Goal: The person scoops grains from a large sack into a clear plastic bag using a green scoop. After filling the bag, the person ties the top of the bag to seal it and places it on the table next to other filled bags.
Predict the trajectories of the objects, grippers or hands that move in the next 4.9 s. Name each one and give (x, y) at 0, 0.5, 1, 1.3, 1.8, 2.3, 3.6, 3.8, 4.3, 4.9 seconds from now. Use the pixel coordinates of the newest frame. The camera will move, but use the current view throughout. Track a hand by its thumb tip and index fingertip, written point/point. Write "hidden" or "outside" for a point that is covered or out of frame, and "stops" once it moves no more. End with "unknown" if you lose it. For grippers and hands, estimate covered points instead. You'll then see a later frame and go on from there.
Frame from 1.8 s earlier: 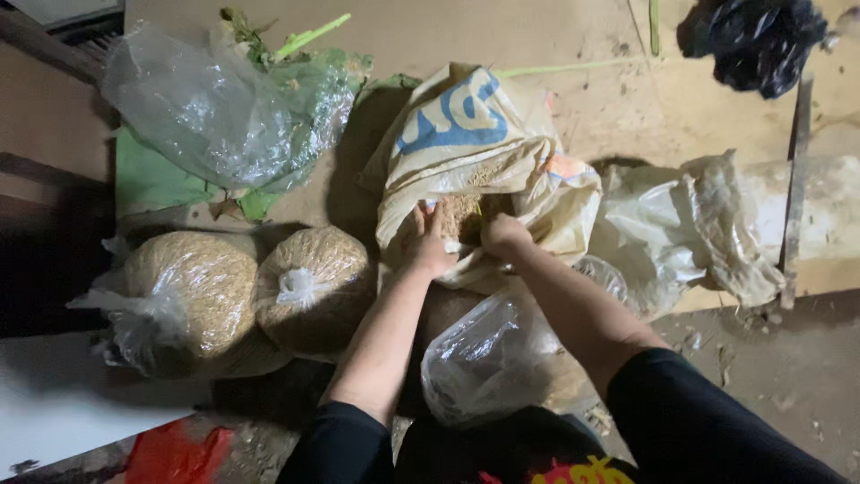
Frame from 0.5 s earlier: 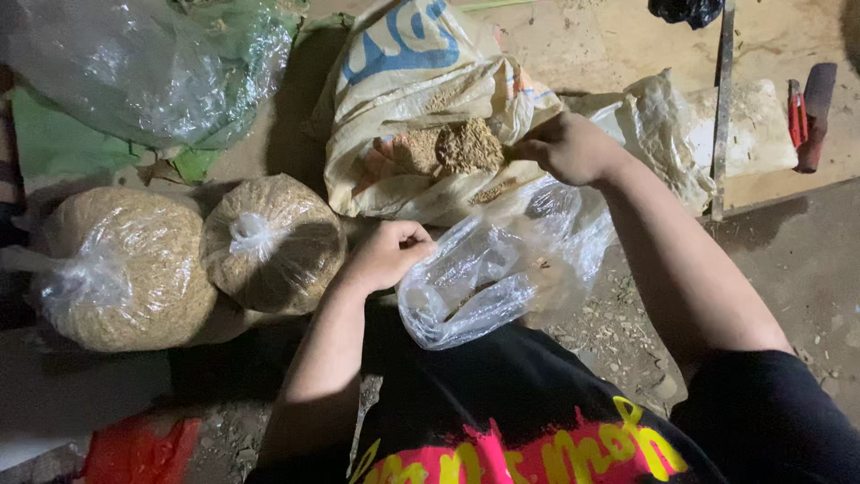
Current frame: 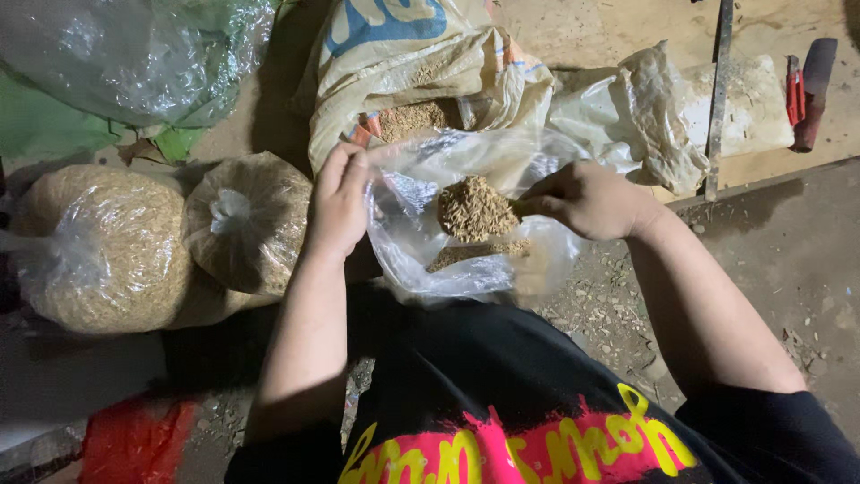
green plastic scoop: (486, 210) (488, 198) (485, 114) (439, 136) (422, 144) (427, 134) (502, 212) (542, 124) (448, 125) (468, 114)
open clear plastic bag: (468, 222) (454, 226) (474, 271) (460, 266) (465, 279) (465, 268) (477, 230) (497, 247) (483, 233) (475, 241)
large woven grain sack: (423, 81) (423, 81) (423, 81) (423, 81) (424, 96) (424, 93) (424, 93) (424, 93) (424, 93) (433, 66)
left hand: (363, 155)/(374, 164) (332, 165)/(346, 166) (441, 244)/(432, 208) (423, 234)/(421, 202) (411, 186)/(395, 168) (409, 204)/(409, 207) (356, 159)/(359, 165) (421, 206)/(406, 170) (414, 127)/(422, 129) (400, 81)/(393, 15)
right hand: (535, 203)/(515, 203) (546, 205)/(529, 195) (525, 114)/(505, 101) (459, 142)/(455, 138) (432, 147)/(432, 141) (468, 137)/(451, 132) (565, 204)/(557, 195) (620, 142)/(607, 129) (481, 133)/(476, 127) (484, 121)/(489, 131)

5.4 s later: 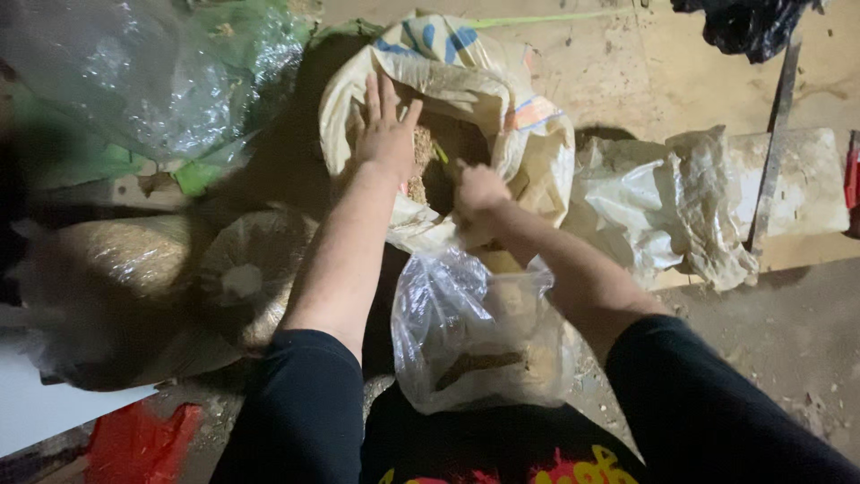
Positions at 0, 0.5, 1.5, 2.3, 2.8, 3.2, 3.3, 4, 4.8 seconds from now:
green plastic scoop: (441, 153) (444, 162) (613, 230) (570, 322) (587, 259) (653, 161) (544, 159) (450, 149) (463, 160)
open clear plastic bag: (481, 329) (481, 329) (523, 329) (491, 331) (491, 332) (498, 322) (489, 332) (476, 330) (476, 330)
left hand: (416, 168)/(417, 99) (427, 151)/(426, 113) (405, 330)/(397, 346) (399, 344)/(403, 345) (400, 327)/(408, 326) (405, 337)/(404, 333) (398, 316)/(409, 317) (437, 233)/(402, 181) (401, 223)/(400, 208)
right hand: (462, 193)/(472, 193) (468, 176)/(463, 165) (700, 231)/(658, 218) (643, 333)/(630, 314) (618, 317)/(630, 295) (678, 241)/(669, 213) (598, 202)/(589, 192) (463, 177)/(469, 164) (508, 178)/(498, 170)

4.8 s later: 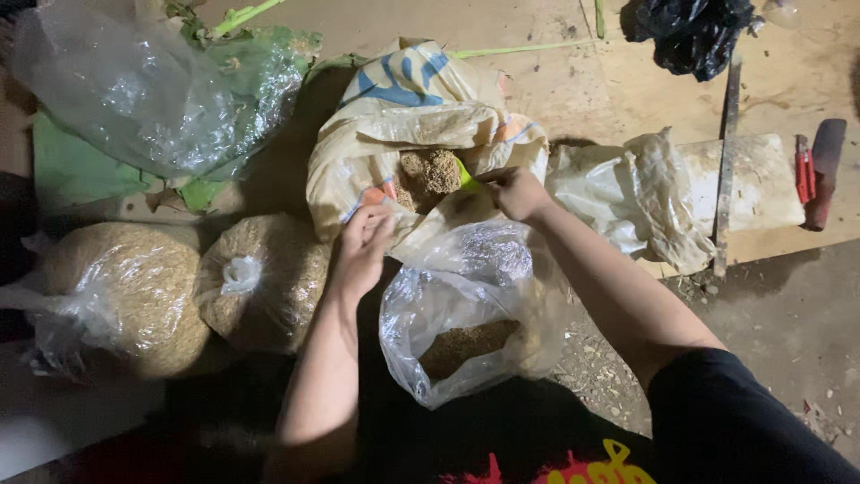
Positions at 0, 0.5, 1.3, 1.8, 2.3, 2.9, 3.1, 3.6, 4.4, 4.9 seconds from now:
green plastic scoop: (445, 172) (501, 163) (484, 291) (578, 177) (502, 176) (469, 202) (458, 201) (453, 185) (506, 243) (491, 310)
open clear plastic bag: (468, 312) (466, 305) (467, 295) (496, 301) (504, 317) (470, 304) (472, 306) (475, 298) (478, 294) (485, 299)
left hand: (391, 220)/(390, 211) (412, 269)/(409, 272) (377, 235)/(387, 220) (397, 254)/(400, 243) (453, 317)/(466, 297) (413, 234)/(416, 230) (420, 243)/(427, 244) (411, 259)/(407, 243) (405, 244)/(403, 239) (404, 253)/(406, 248)
right hand: (485, 185)/(477, 180) (558, 170)/(535, 167) (546, 305)/(521, 288) (642, 224)/(634, 202) (542, 193)/(528, 177) (492, 243)/(496, 220) (453, 226)/(470, 205) (490, 196)/(481, 188) (577, 248)/(550, 239) (567, 310)/(532, 295)

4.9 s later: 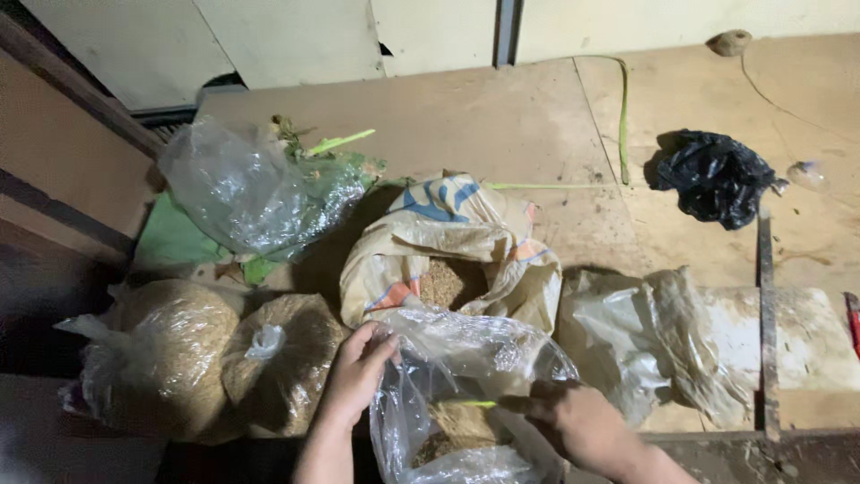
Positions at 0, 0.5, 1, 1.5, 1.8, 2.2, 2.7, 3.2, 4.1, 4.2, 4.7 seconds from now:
green plastic scoop: (465, 406) (542, 343) (565, 299) (643, 290) (514, 266) (462, 289) (447, 293) (458, 279) (496, 352) (491, 363) (577, 267)
open clear plastic bag: (464, 397) (444, 369) (448, 357) (486, 394) (469, 386) (457, 398) (443, 381) (464, 374) (487, 374) (488, 373) (490, 396)
left hand: (396, 338)/(399, 335) (402, 397)/(397, 377) (340, 350)/(352, 342) (332, 379)/(338, 367) (344, 396)/(372, 361) (391, 311)/(393, 313) (357, 343)/(405, 340) (382, 347)/(373, 317) (422, 315)/(435, 290) (423, 318)/(435, 290) (428, 358)/(423, 306)
right hand: (538, 419)/(504, 397) (559, 373)/(574, 341) (590, 357)/(589, 345) (653, 349)/(649, 344) (578, 302)/(578, 292) (482, 295)/(483, 293) (455, 308)/(460, 297) (486, 284)/(485, 281) (538, 351)/(526, 346) (528, 367)/(519, 358) (576, 327)/(588, 296)

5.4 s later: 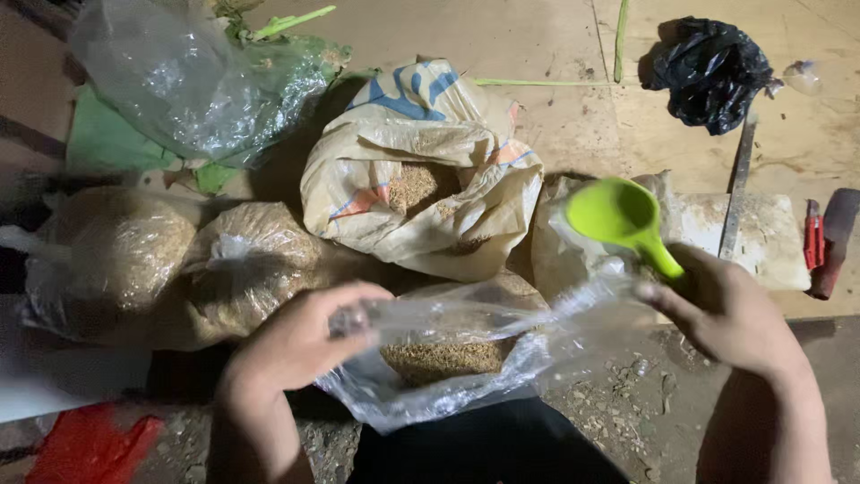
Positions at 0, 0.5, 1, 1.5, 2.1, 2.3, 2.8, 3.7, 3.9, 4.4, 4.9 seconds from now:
green plastic scoop: (621, 221) (436, 179) (438, 195) (432, 192) (433, 190) (443, 198) (495, 236) (546, 204) (507, 210) (443, 189) (421, 195)
open clear plastic bag: (457, 350) (445, 315) (445, 315) (445, 315) (445, 315) (450, 320) (467, 328) (464, 312) (461, 306) (444, 316) (439, 312)
large woven grain sack: (421, 172) (411, 159) (428, 158) (424, 160) (418, 153) (418, 153) (418, 153) (418, 153) (418, 153) (418, 153) (425, 143)
left hand: (379, 342)/(396, 309) (415, 198)/(416, 176) (414, 211)/(401, 169) (421, 202)/(406, 164) (397, 247)/(398, 240) (405, 281)/(398, 279) (399, 231)/(396, 240) (379, 215)/(378, 216) (369, 209)/(374, 205) (368, 216)/(388, 229) (397, 224)/(360, 192)
right hand: (638, 288)/(657, 236) (453, 203)/(458, 203) (444, 202)/(441, 198) (450, 205)/(444, 195) (462, 198)/(455, 191) (479, 200)/(462, 193) (567, 238)/(530, 228) (597, 253)/(597, 208) (555, 262)/(555, 241) (470, 197)/(475, 196) (426, 222)/(430, 218)

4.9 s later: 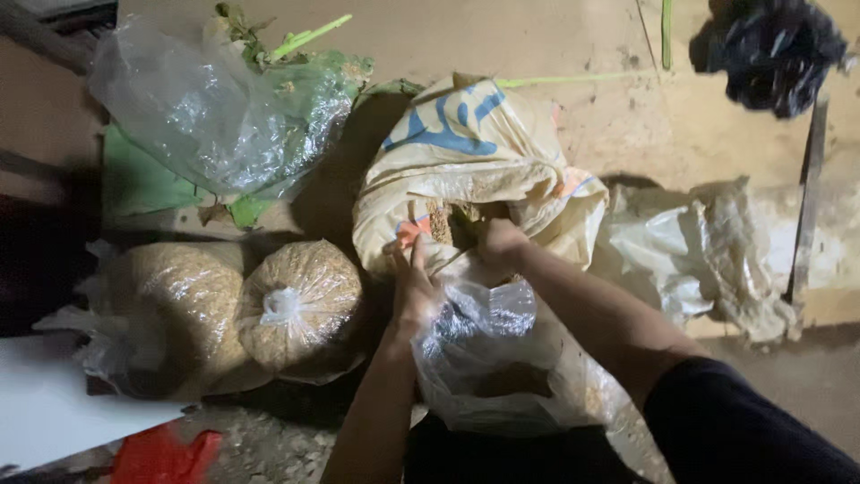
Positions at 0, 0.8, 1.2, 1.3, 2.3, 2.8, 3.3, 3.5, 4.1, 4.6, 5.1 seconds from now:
green plastic scoop: (465, 222) (501, 228) (586, 245) (581, 264) (515, 223) (494, 224) (479, 224) (477, 233) (513, 226) (588, 285) (579, 397)
open clear plastic bag: (504, 360) (501, 370) (520, 368) (523, 359) (521, 360) (525, 377) (525, 377) (525, 377) (532, 371) (556, 371) (584, 441)
large woven grain sack: (477, 177) (503, 198) (503, 198) (503, 198) (494, 199) (485, 196) (485, 196) (488, 190) (501, 197) stops
left hand: (452, 268)/(407, 230) (431, 320)/(446, 299) (463, 316)/(461, 318) (462, 305)/(463, 312) (469, 266)/(477, 262) (456, 270)/(450, 236) (460, 275)/(447, 211) (470, 277)/(449, 216) (435, 260)/(450, 263) (480, 313)/(475, 282) (485, 349)/(517, 326)
right hand: (473, 251)/(474, 244) (538, 237)/(526, 229) (640, 245)/(609, 241) (654, 269)/(622, 267) (550, 236)/(551, 237) (525, 208)/(527, 202) (483, 237)/(482, 235) (490, 253)/(484, 244) (567, 237)/(541, 227) (658, 286)/(624, 277) (661, 401)/(633, 388)

